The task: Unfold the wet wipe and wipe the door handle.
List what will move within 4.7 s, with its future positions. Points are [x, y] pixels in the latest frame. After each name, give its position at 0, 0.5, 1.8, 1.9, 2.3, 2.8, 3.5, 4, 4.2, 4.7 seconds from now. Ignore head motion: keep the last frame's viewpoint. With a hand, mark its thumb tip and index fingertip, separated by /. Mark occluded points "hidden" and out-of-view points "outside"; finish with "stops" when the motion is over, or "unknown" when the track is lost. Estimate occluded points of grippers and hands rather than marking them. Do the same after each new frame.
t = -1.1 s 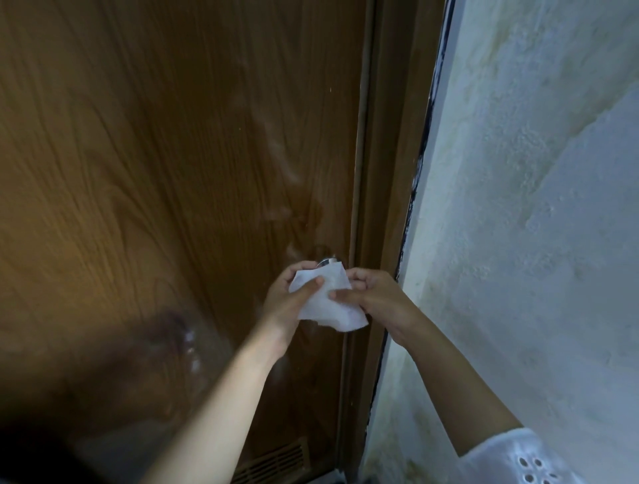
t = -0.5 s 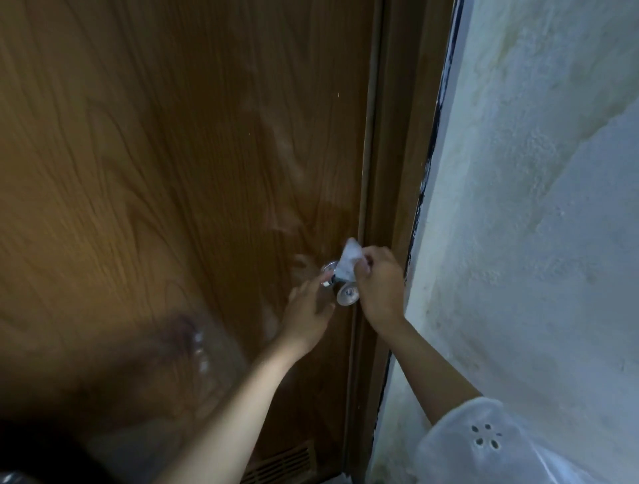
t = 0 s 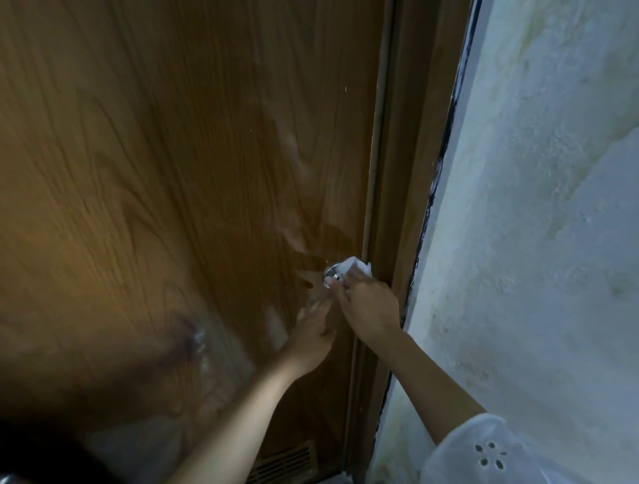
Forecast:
white wet wipe: [351, 267] [348, 267] [346, 262] [353, 267] [337, 303] [357, 274] [343, 274] [326, 289] [336, 297] [332, 276]
left hand: [335, 323]/[341, 286] [328, 307]/[327, 266] unknown
right hand: [329, 274]/[340, 272] [331, 278]/[332, 276] [341, 270]/[334, 271] [355, 267]/[340, 274] [375, 286]/[335, 289] [363, 271]/[349, 274] [329, 298]/[335, 280] [367, 277]/[334, 286] [359, 274]/[341, 281] [332, 305]/[324, 288]

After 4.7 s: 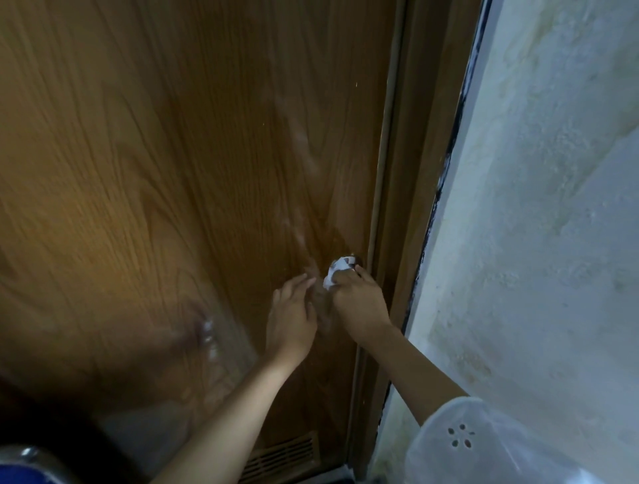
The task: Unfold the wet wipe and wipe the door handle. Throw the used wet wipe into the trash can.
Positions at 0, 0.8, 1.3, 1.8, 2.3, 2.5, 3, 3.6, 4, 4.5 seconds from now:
white wet wipe: [338, 269] [360, 292] [356, 302] [373, 308] [331, 299] [331, 310] [385, 361] outside outside outside
left hand: [308, 299]/[313, 273] [339, 301]/[349, 271] [344, 300]/[354, 272] [342, 306]/[355, 287] [332, 296]/[336, 285] [332, 308]/[340, 299] [387, 360]/[381, 332] outside outside outside
right hand: [338, 297]/[330, 281] [365, 285]/[361, 280] [362, 294]/[358, 288] [380, 304]/[377, 298] [337, 301]/[344, 283] [334, 308]/[331, 292] [392, 360]/[400, 344] outside outside outside

